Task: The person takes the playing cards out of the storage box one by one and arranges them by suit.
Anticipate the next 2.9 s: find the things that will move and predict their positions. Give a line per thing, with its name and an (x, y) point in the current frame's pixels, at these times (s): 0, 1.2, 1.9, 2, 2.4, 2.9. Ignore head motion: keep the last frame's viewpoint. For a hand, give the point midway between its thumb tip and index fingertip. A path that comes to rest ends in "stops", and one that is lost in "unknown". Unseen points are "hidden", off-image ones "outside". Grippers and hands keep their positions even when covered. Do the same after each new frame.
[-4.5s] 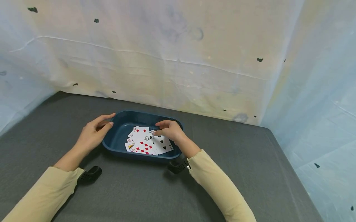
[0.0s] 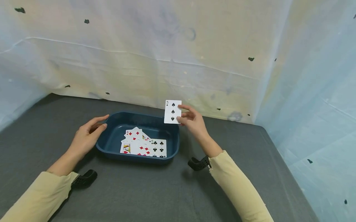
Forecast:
three of spades card: (173, 112) (184, 122) stops
right hand: (175, 112) (185, 122) (183, 120) (184, 118) (179, 115) (156, 120)

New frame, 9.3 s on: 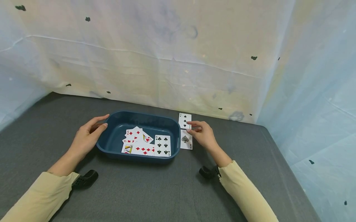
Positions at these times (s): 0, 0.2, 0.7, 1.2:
right hand: (184, 128) (181, 121) (164, 118) unknown

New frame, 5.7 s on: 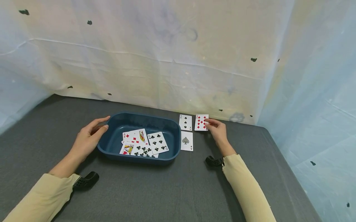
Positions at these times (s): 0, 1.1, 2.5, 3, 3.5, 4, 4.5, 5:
ten of diamonds card: hidden hidden hidden hidden hidden (139, 142) (138, 134) hidden
right hand: (203, 122) (203, 126) (149, 123) (132, 130) (130, 142) (136, 144) (142, 129) unknown

